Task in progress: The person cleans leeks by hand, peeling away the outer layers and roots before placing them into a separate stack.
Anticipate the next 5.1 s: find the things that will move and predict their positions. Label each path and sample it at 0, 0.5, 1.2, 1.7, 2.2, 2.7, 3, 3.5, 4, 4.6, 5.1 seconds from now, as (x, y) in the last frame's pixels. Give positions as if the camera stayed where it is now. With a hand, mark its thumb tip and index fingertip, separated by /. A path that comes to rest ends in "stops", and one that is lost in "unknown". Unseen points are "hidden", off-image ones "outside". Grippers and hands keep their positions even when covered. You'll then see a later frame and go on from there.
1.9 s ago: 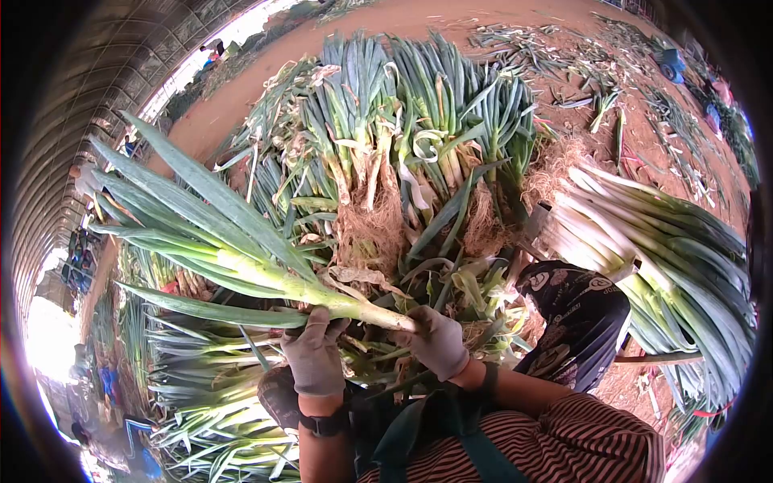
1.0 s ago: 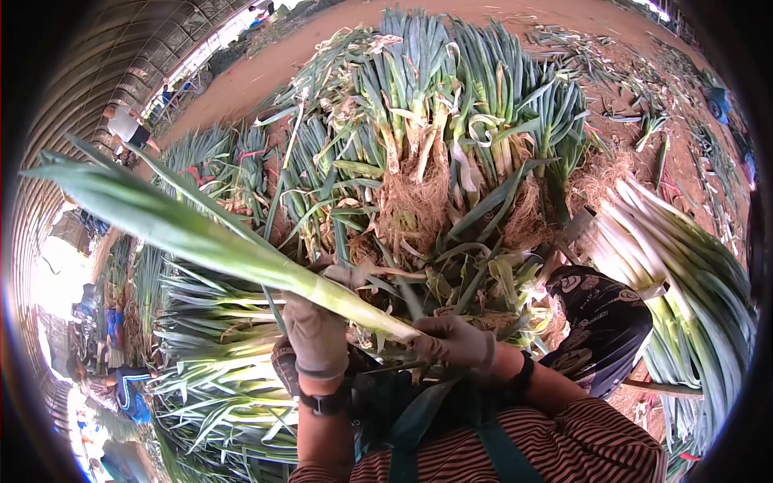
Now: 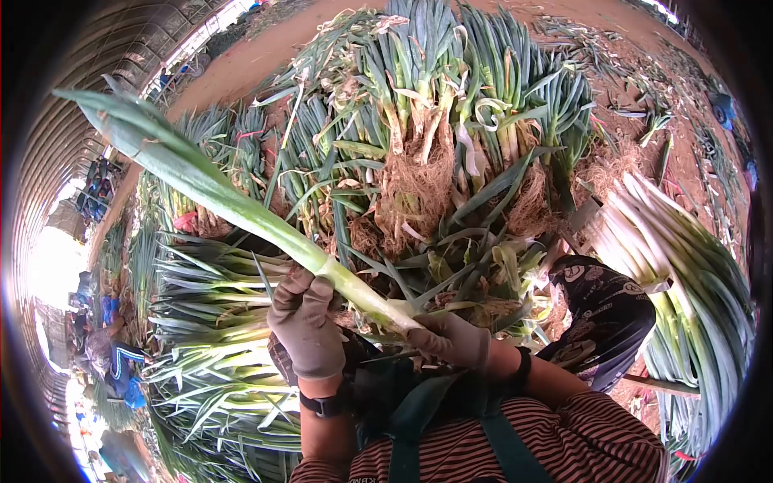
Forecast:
leek with long green leaves: (251, 215) (279, 208) (245, 285) (253, 310) (237, 320) (250, 327) (254, 331) (222, 332) (226, 377) hidden hidden
leek with long green leaves: hidden hidden hidden hidden hidden hidden hidden hidden (361, 109) (375, 107) (326, 152)
left hand: (317, 279)/(317, 274) (408, 336)/(408, 334) (237, 280)/(260, 273) (220, 310)/(240, 304) (201, 317)/(219, 314) (216, 324)/(226, 319) (222, 321)/(231, 317) (184, 326)/(197, 318) (178, 372)/(189, 373) (311, 245)/(318, 242) (312, 228)/(324, 228)
right hand: (415, 334)/(409, 344) (437, 308)/(429, 309) (386, 329)/(367, 307) (496, 330)/(499, 328) (309, 333)/(291, 315) (388, 350)/(402, 361) (511, 390)/(515, 377) (508, 340)/(505, 304) (458, 295)/(463, 277) (386, 136)/(399, 117) (391, 230)/(407, 216)

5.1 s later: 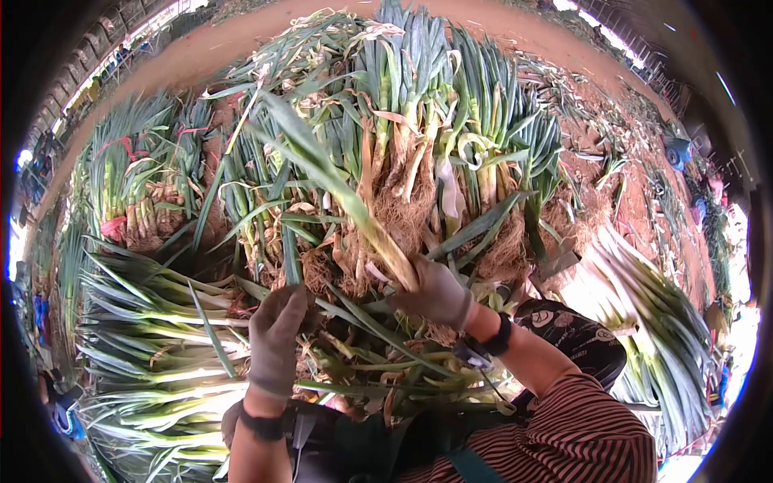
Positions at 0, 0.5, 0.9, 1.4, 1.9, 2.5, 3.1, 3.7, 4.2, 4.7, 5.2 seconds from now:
leek with long green leaves: (348, 199) (363, 338) (329, 306) (334, 378) (382, 368) (312, 418) (295, 340) (323, 316) (308, 292) (296, 311) (262, 304)
left hand: (296, 294)/(306, 289) (347, 323)/(346, 301) (446, 399)/(444, 397) (291, 367)/(343, 330) (366, 365)/(377, 353) (267, 375)/(282, 334) (273, 333)/(273, 323) (381, 362)/(373, 364) (302, 381)/(326, 359) (299, 344)/(331, 317) (374, 368)/(381, 347)
right hand: (389, 293)/(403, 273) (447, 393)/(450, 371) (453, 368)/(461, 349) (432, 430)/(422, 404) (449, 437)/(435, 432) (471, 385)/(479, 369) (455, 393)/(458, 375) (437, 379)/(439, 357) (445, 383)/(439, 357) (439, 413)/(423, 393) (441, 408)/(430, 391)

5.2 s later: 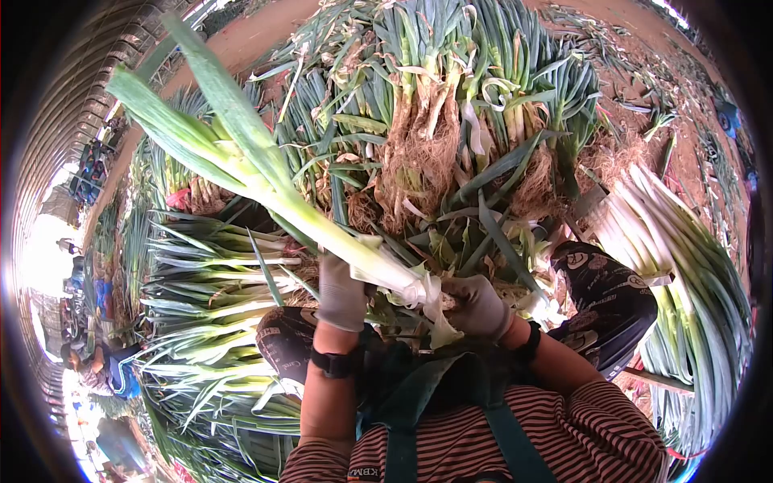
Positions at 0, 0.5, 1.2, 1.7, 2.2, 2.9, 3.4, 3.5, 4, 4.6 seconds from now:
leek with long green leaves: (280, 199) (261, 214) (248, 283) (255, 290) (273, 273) (249, 291) (223, 356) (223, 356) hidden hidden
thick leek with broad leaves: hidden hidden hidden hidden hidden hidden (395, 79) (395, 79) (399, 83) (380, 147)
left hand: (374, 264)/(379, 243) (295, 274)/(306, 248) (222, 266)/(245, 262) (223, 277)/(245, 275) (246, 248)/(267, 254) (200, 276)/(221, 279) (182, 354)/(192, 359) (186, 335)/(193, 332) (313, 215)/(319, 214) (341, 205)/(355, 208)
right hand: (435, 313)/(425, 292) (443, 312)/(444, 289) (418, 347)/(416, 311) (325, 332)/(342, 339) (391, 327)/(386, 348) (521, 298)/(520, 288) (470, 273)/(477, 258) (450, 242)/(459, 234) (397, 110)/(411, 104) (411, 235)/(413, 226)

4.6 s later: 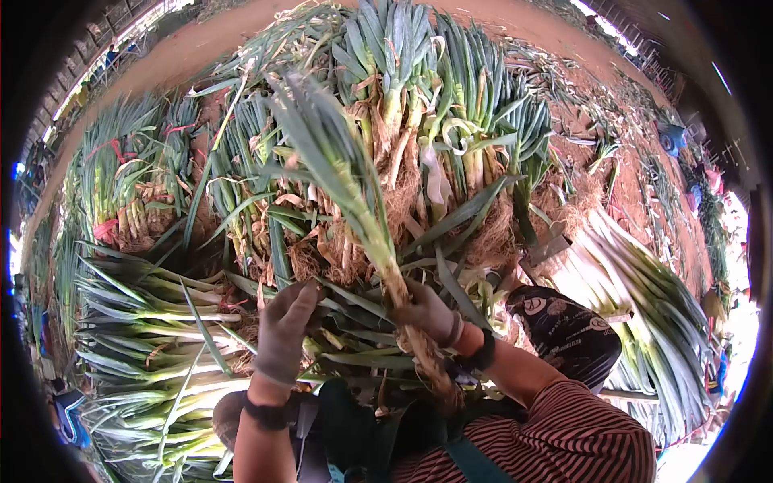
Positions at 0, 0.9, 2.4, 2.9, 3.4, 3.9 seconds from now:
thick leek with broad leaves: (368, 229) (218, 306) (170, 367) (125, 362) (170, 280) (174, 351)
left hand: (307, 289)/(320, 288) (266, 295)/(275, 276) (269, 340)/(286, 352) (211, 328)/(221, 301) (300, 344)/(293, 348) (195, 302)/(232, 257)
right hand: (384, 314)/(383, 300) (425, 316)/(433, 302) (373, 419)/(359, 429) (359, 404)/(354, 402) (384, 360)/(374, 332) (413, 360)/(418, 340)

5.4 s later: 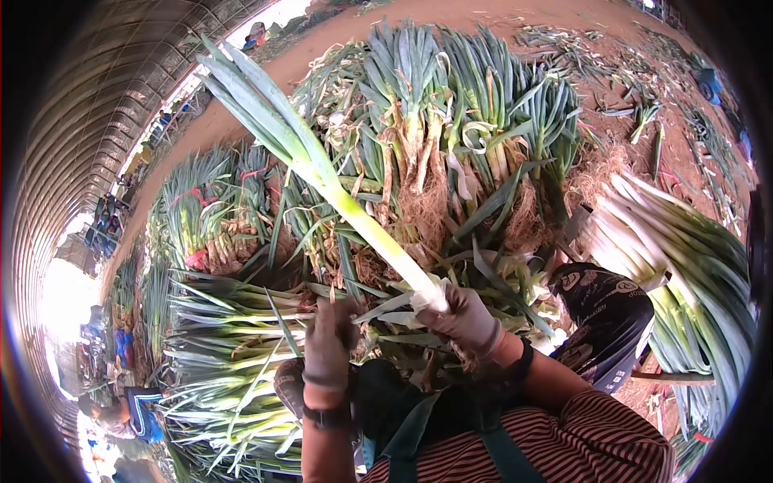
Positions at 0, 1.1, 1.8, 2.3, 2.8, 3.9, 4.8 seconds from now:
thick leek with broad leaves: (329, 187) (293, 217) (269, 249) (297, 217) (248, 311) (282, 337) (213, 421)
left hand: (325, 303)/(360, 309) (315, 279)/(335, 276) (341, 305)/(345, 307) (349, 349)/(337, 339) (224, 292)/(249, 284) (254, 317)/(272, 321) (181, 418)/(195, 409)
right hand: (419, 317)/(418, 307) (433, 315)/(423, 306) (426, 326)/(414, 321) (436, 321)/(425, 317) (414, 362)/(422, 330) (490, 409)/(510, 400) (491, 314)/(491, 297)

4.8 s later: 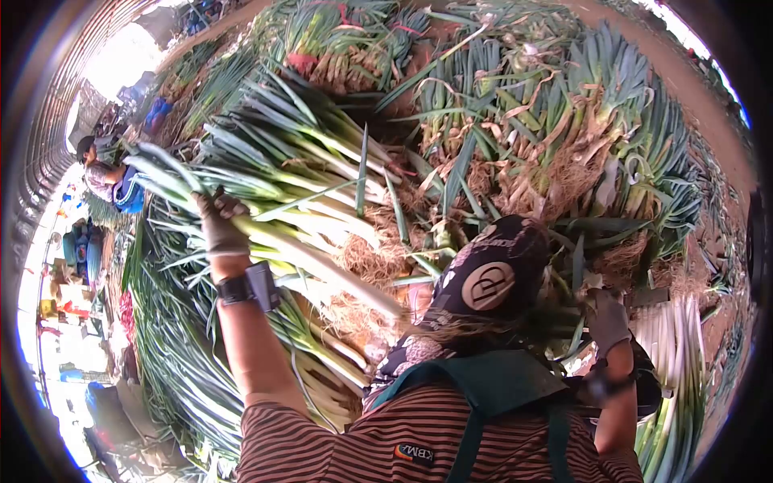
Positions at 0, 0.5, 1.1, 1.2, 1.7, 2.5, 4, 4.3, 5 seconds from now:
thick leek with broad leaves: (236, 220) (221, 349) (250, 371) (254, 372) (277, 319) hidden hidden hidden hidden
slender leek with green leaves: hidden hidden hidden hidden hidden (567, 91) (502, 109) (500, 106) (508, 129)
left hand: (194, 196)/(220, 194) (201, 326)/(216, 332) (238, 354)/(254, 360) (243, 355)/(257, 361) (258, 300)/(257, 301) (481, 102)/(483, 104) (545, 197)/(545, 202) (510, 126)/(517, 132) (517, 129)/(517, 138)
right hand: (586, 306)/(594, 293) (571, 288)/(576, 274) (573, 295)/(579, 285) (571, 297)/(578, 288) (572, 290)/(578, 279) (536, 119)/(532, 127) (543, 210)/(560, 189) (553, 221)/(562, 205) (535, 159)/(529, 168)

